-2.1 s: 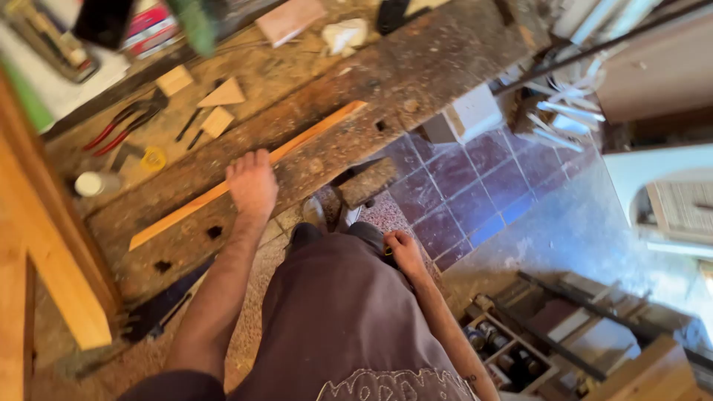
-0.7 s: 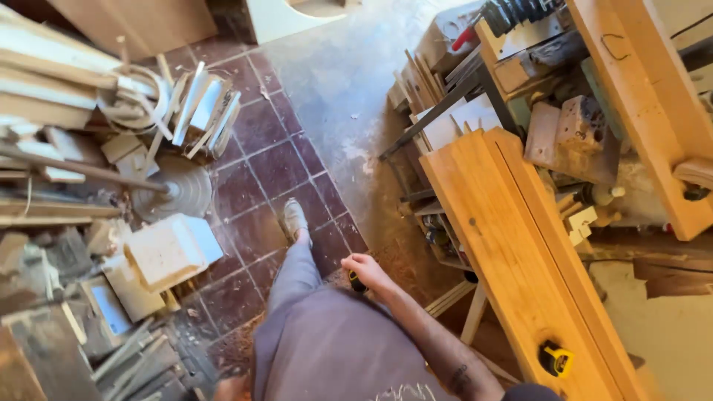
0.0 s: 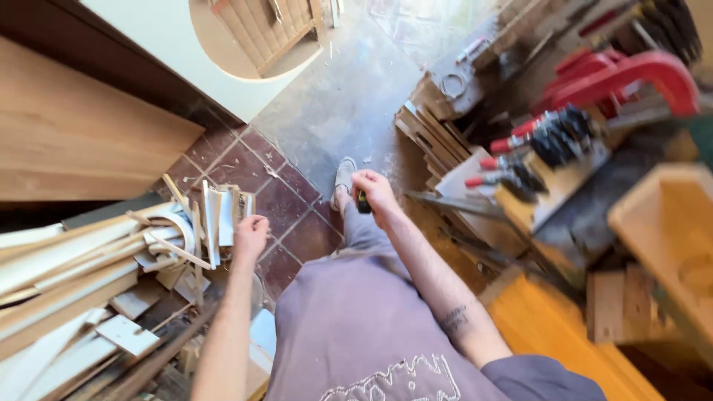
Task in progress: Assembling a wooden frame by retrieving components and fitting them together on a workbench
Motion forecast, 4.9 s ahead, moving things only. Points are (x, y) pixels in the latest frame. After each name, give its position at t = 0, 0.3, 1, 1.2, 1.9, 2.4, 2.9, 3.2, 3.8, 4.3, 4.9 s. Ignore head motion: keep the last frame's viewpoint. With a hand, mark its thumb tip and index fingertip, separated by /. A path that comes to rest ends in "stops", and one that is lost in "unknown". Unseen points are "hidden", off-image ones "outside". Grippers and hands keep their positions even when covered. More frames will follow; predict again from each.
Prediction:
yellow and black tape measure: (363, 200) (384, 16) outside outside outside outside outside outside outside outside outside
left hand: (265, 224)/(266, 221) (293, 187)/(293, 190) outside outside outside outside outside outside outside outside outside
right hand: (352, 178)/(354, 184) outside outside outside outside outside outside outside outside outside outside

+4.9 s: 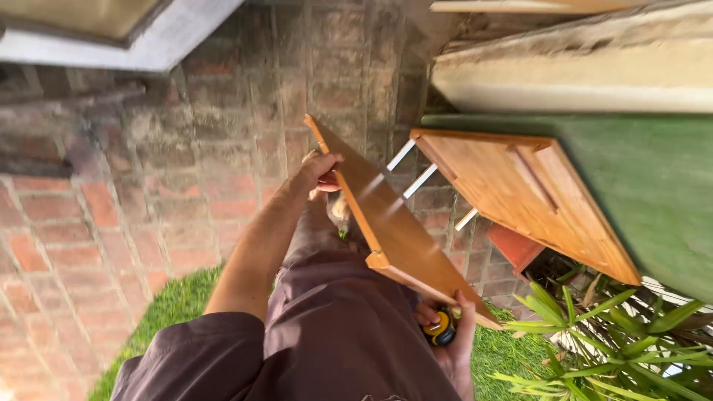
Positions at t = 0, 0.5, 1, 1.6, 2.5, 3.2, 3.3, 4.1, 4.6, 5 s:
yellow and black tape measure: (441, 326) (478, 197) outside hidden hidden hidden hidden hidden hidden hidden
varnished wooden panel: (396, 228) (403, 100) outside outside hidden hidden hidden hidden hidden hidden
left hand: (343, 159)/(340, 168) outside unknown
right hand: (460, 294)/(441, 302) (508, 170)/(464, 147) outside unknown

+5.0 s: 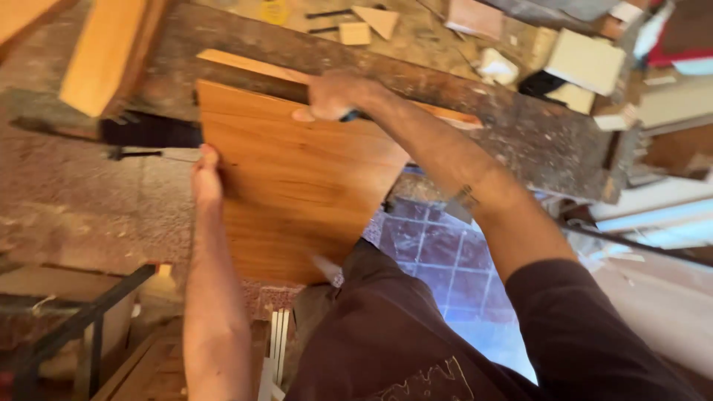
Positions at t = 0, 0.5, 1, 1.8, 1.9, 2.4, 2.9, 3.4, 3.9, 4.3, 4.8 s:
yellow and black tape measure: (350, 115) hidden hidden hidden hidden hidden hidden hidden outside outside outside
varnished wooden panel: (295, 178) (296, 192) (377, 356) outside outside outside outside outside outside outside outside
left hand: (209, 146)/(222, 158) (216, 161)/(231, 166) (266, 307)/(282, 289) (541, 362)/(538, 344) (576, 371)/(571, 357) outside outside outside outside outside outside
right hand: (293, 118)/(281, 68) (294, 156)/(343, 150) outside/(416, 368) outside outside outside outside outside outside outside outside

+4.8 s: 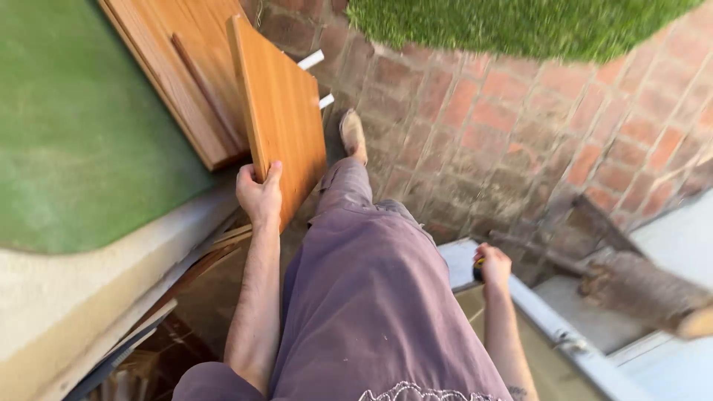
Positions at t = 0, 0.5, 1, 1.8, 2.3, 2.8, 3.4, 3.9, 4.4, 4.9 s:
yellow and black tape measure: (479, 270) (510, 186) (528, 165) (503, 151) (497, 165) (496, 167) (502, 163) (507, 159) (404, 164) (265, 285)
varnished wooden panel: (281, 117) (257, 54) (247, 49) (239, 53) (234, 51) (229, 50) (227, 52) (227, 72) (227, 72) hidden
left hand: (278, 164)/(263, 170) (262, 76)/(249, 89) (252, 69)/(240, 82) (241, 91)/(223, 93) (238, 102)/(214, 96) (225, 109)/(209, 98) (225, 111)/(204, 101) (280, 162)/(255, 152) (355, 331)/(354, 333) (327, 378)/(325, 381)
right hand: (481, 247)/(475, 255) (502, 163)/(500, 172) (518, 141)/(515, 151) (493, 126)/(491, 136) (492, 149)/(489, 159) (491, 153)/(489, 162) (493, 146)/(493, 157) (492, 146)/(493, 154) (380, 164)/(389, 166) (266, 318)/(274, 303)

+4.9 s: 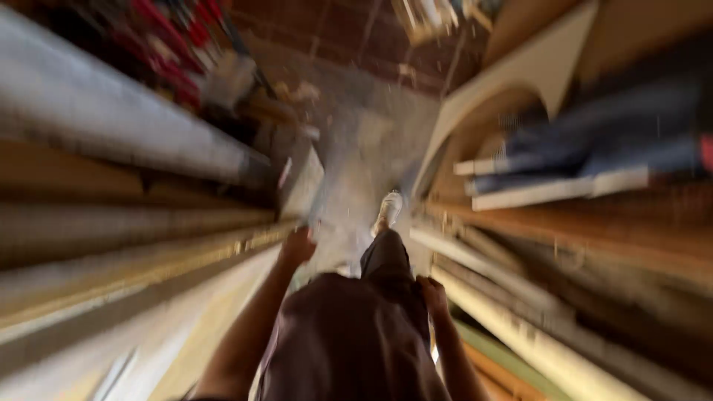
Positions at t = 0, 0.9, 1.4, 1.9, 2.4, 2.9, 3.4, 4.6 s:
yellow and black tape measure: (440, 315) (468, 41) outside outside outside outside outside outside
left hand: (314, 242)/(310, 229) (326, 41)/(329, 47) outside outside outside outside outside outside
right hand: (419, 278)/(416, 284) (458, 15)/(457, 27) outside outside outside outside outside outside

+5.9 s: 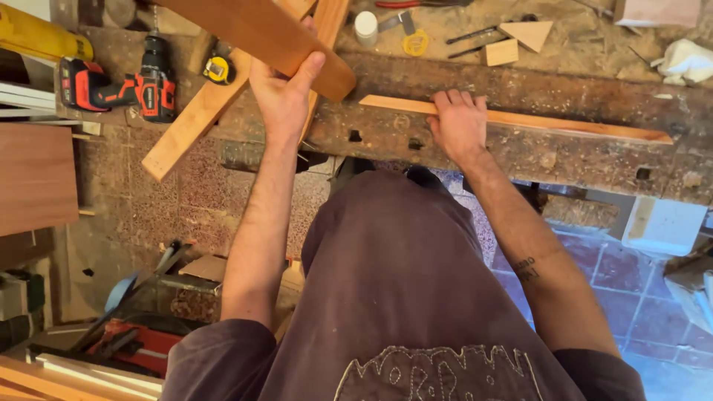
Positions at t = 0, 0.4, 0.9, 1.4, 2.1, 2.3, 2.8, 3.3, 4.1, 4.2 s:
long mitered wooden frame piece with nails: (262, 39) (245, 44) (208, 56) (178, 45) (150, 59) (158, 68) (169, 72) (229, 75) (236, 60) (219, 57)
left hand: (323, 53)/(293, 25) (352, 78)/(324, 48) (362, 97)/(327, 75) (371, 115)/(359, 100) (369, 133)/(347, 116) (366, 136)/(341, 122) (376, 119)/(355, 102) (358, 134)/(355, 119) (371, 129)/(358, 107) (372, 127)/(357, 104)

